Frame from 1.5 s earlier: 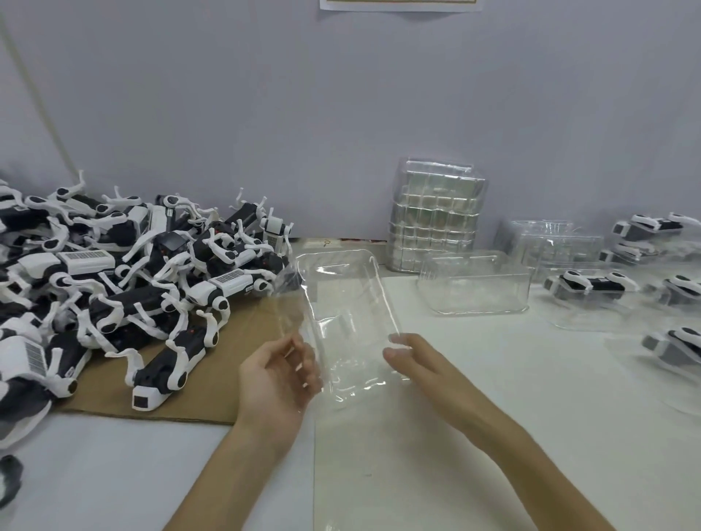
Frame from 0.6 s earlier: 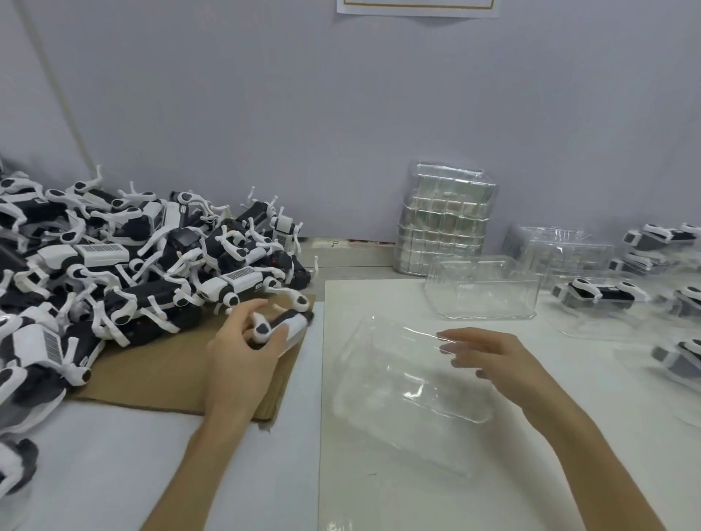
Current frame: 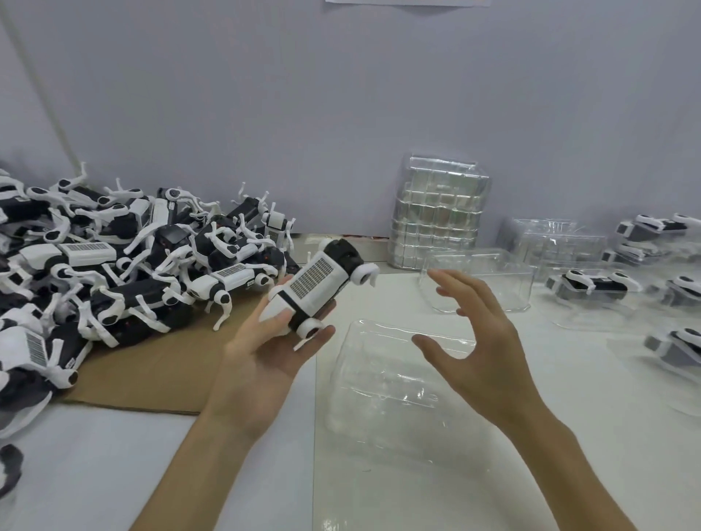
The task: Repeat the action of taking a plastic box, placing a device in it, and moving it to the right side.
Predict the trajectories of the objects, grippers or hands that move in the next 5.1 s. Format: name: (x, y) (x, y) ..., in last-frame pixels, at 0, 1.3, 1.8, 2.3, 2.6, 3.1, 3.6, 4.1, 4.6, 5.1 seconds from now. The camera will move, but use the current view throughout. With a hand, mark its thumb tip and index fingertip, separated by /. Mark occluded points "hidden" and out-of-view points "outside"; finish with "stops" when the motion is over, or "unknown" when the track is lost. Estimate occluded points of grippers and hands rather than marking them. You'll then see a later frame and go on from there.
clear plastic tray: (405, 389) (405, 389) (405, 389) (405, 373) (382, 326) (380, 320) (382, 333) (430, 364) (563, 354) (615, 362)
black and white robot dog: (318, 285) (415, 338) (418, 355) (408, 350) (385, 320) (381, 315) (382, 331) (424, 343) (565, 340) (608, 341)
left hand: (290, 309)/(306, 283) (390, 389)/(357, 306) (388, 384)/(385, 350) (338, 338)/(333, 323) (353, 336)/(317, 285) (352, 342)/(326, 295) (340, 342)/(314, 313) (355, 355)/(359, 340) (342, 360)/(355, 349) (338, 360)/(351, 351)
right hand: (413, 338)/(430, 271) (429, 317)/(435, 325) (426, 338)/(440, 347) (458, 319)/(457, 360) (434, 317)/(434, 284) (425, 316)/(438, 286) (422, 325)/(432, 304) (392, 345)/(384, 298) (487, 344)/(462, 317) (491, 334)/(504, 323)

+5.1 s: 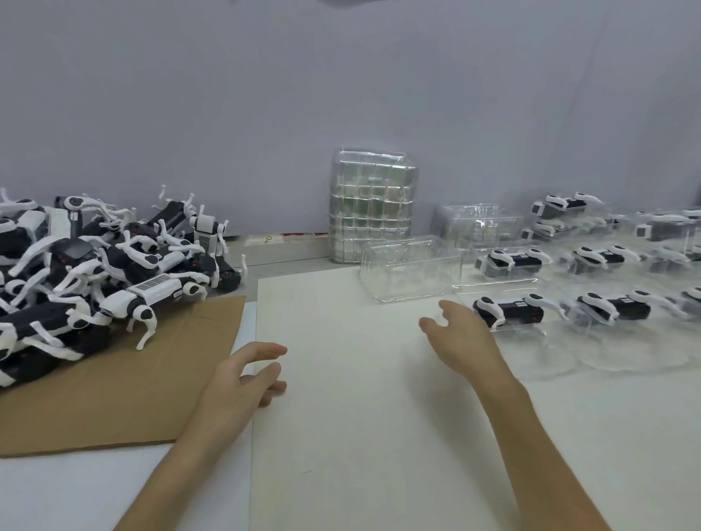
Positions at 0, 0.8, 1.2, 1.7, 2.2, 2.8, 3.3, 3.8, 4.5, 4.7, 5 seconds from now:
clear plastic tray: (513, 332) (559, 324) (538, 324) stops
black and white robot dog: (513, 313) (561, 305) (541, 306) stops
clear plastic tray: (411, 269) (411, 269) (404, 268) (331, 288) (277, 312) (270, 313) (265, 314) (261, 317) (251, 308) stops
clear plastic tray: (411, 267) (411, 267) (404, 266) (331, 288) (277, 312) (269, 313) (264, 314) (260, 317) (354, 262) (362, 248) (375, 251)
left hand: (274, 364)/(287, 353) (279, 366)/(293, 357) (283, 372)/(296, 365) (300, 358)/(301, 349) (271, 337)/(294, 322) (278, 344)/(287, 335) (276, 335)/(296, 323) (279, 342)/(295, 337) (238, 328)/(256, 318) (225, 324)/(242, 324) (218, 320)/(238, 328)
right hand: (424, 318)/(436, 306) (471, 308)/(468, 298) (427, 291)/(425, 242) (351, 289)/(349, 285) (298, 335)/(300, 308) (291, 341)/(295, 310) (293, 335)/(296, 308) (277, 363)/(277, 318) (365, 286)/(366, 260) (383, 289)/(380, 265) (393, 290)/(390, 268)

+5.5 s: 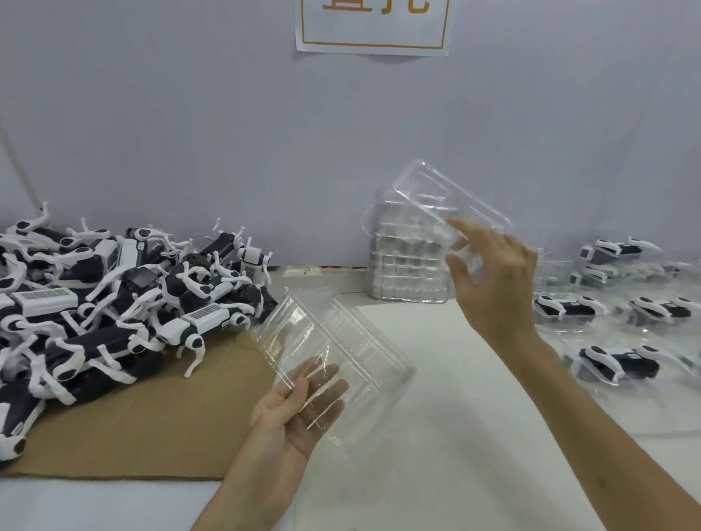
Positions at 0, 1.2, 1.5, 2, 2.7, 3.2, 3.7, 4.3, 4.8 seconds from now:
clear plastic tray: (334, 361) (351, 370) (342, 373) (350, 379) (357, 351) (362, 330) (367, 400) stops
clear plastic tray: (444, 214) (417, 202) (420, 209) stops
clear plastic tray: (334, 359) (354, 372) (347, 373) (395, 158) (411, 178) (425, 195) stops
black and white robot dog: (197, 323) (197, 323) (197, 323) (197, 323) (197, 323) (197, 323) (197, 323) (213, 313) (257, 265)
left hand: (309, 381)/(323, 363) (342, 395)/(333, 402) (337, 395)/(341, 398) (349, 411)/(362, 414) unknown
right hand: (449, 258)/(450, 221) (457, 208)/(454, 185) (359, 241)/(362, 253) (423, 181)/(409, 153) unknown

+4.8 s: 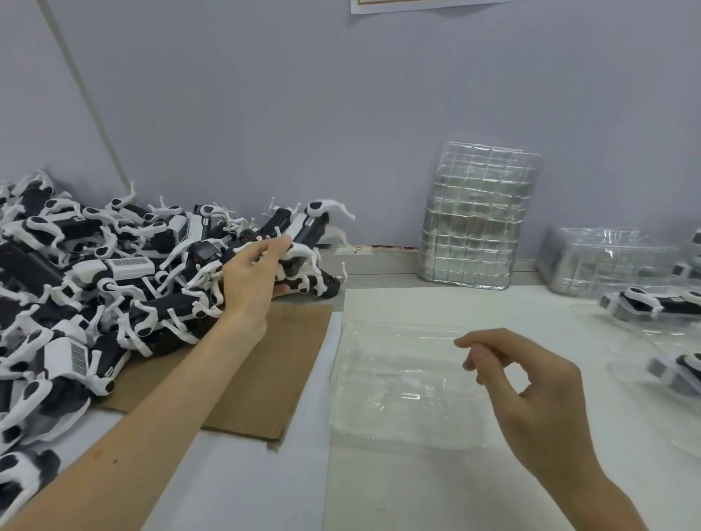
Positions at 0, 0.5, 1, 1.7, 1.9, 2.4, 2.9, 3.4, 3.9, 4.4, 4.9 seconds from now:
clear plastic tray: (410, 383) (410, 383) (410, 383) (410, 383) (410, 383) (413, 344) (409, 339) (421, 380) (484, 332) (543, 317) (560, 314)
black and white robot dog: (301, 241) (413, 297) (418, 323) (407, 368) (407, 366) (413, 336) (410, 330) (421, 359) (482, 312) (542, 298) (563, 295)
left hand: (285, 236)/(291, 243) (380, 281)/(385, 295) (389, 287)/(385, 306) (383, 333)/(366, 311) (371, 328)/(361, 326) (392, 370)/(354, 307) (384, 367)/(339, 309) (364, 354)/(359, 334) (363, 370)/(378, 363) stops
right hand: (476, 350)/(459, 349) (458, 354)/(475, 290) (441, 376)/(474, 291) (439, 372)/(428, 354) (470, 346)/(467, 322) (472, 339)/(470, 299) (461, 343)/(481, 301) (449, 358)/(458, 307) (476, 340)/(451, 321) (484, 330)/(466, 296) (501, 333)/(497, 298)

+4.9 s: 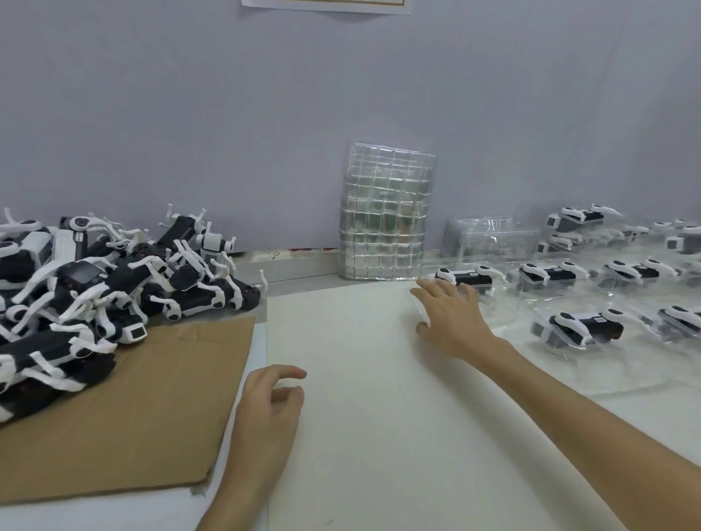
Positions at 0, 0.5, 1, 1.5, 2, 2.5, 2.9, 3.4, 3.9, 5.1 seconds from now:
clear plastic tray: (392, 168) (381, 161) (383, 146) (322, 302) (322, 375) (333, 376) stops
black and white robot dog: (192, 299) (192, 299) (192, 299) (192, 299) (192, 299) (192, 299) (202, 296) (209, 281) (364, 296) (331, 383)
left hand: (297, 385)/(311, 375) (351, 466)/(354, 428) (342, 440)/(345, 428) (248, 356)/(246, 338) (263, 368)/(244, 329) (230, 327)/(215, 302) (218, 296)/(216, 296) (199, 263)/(207, 261) (370, 345)/(390, 344) (277, 382)/(298, 356)
right hand: (421, 320)/(414, 289) (383, 192)/(396, 146) (393, 168)/(400, 132) (355, 340)/(339, 283) (333, 384)/(324, 346) (391, 335)/(376, 343) (397, 329)/(386, 341) (403, 325)/(389, 336) (386, 317)/(388, 287) (385, 356)/(356, 356)

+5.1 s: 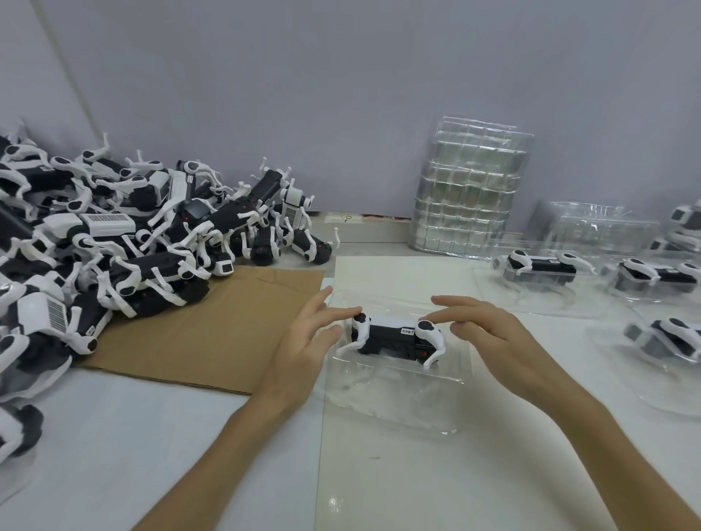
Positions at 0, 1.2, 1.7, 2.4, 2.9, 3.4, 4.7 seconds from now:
clear plastic tray: (396, 367) (385, 300) (390, 303) (419, 339) (431, 338) (531, 240) (549, 249)
black and white robot dog: (392, 338) (386, 293) (389, 296) (418, 321) (429, 322) (517, 219) (541, 233)
left hand: (343, 326)/(364, 307) (357, 322)/(324, 281) (366, 333)/(315, 278) (344, 322)/(346, 295) (364, 329)/(364, 306) (347, 329)/(359, 314) (351, 332)/(362, 323)
right hand: (450, 323)/(420, 317) (442, 305)/(452, 255) (437, 300)/(449, 270) (467, 307)/(484, 253) (404, 358)/(392, 314) (504, 242)/(494, 221) (653, 344)/(659, 324)

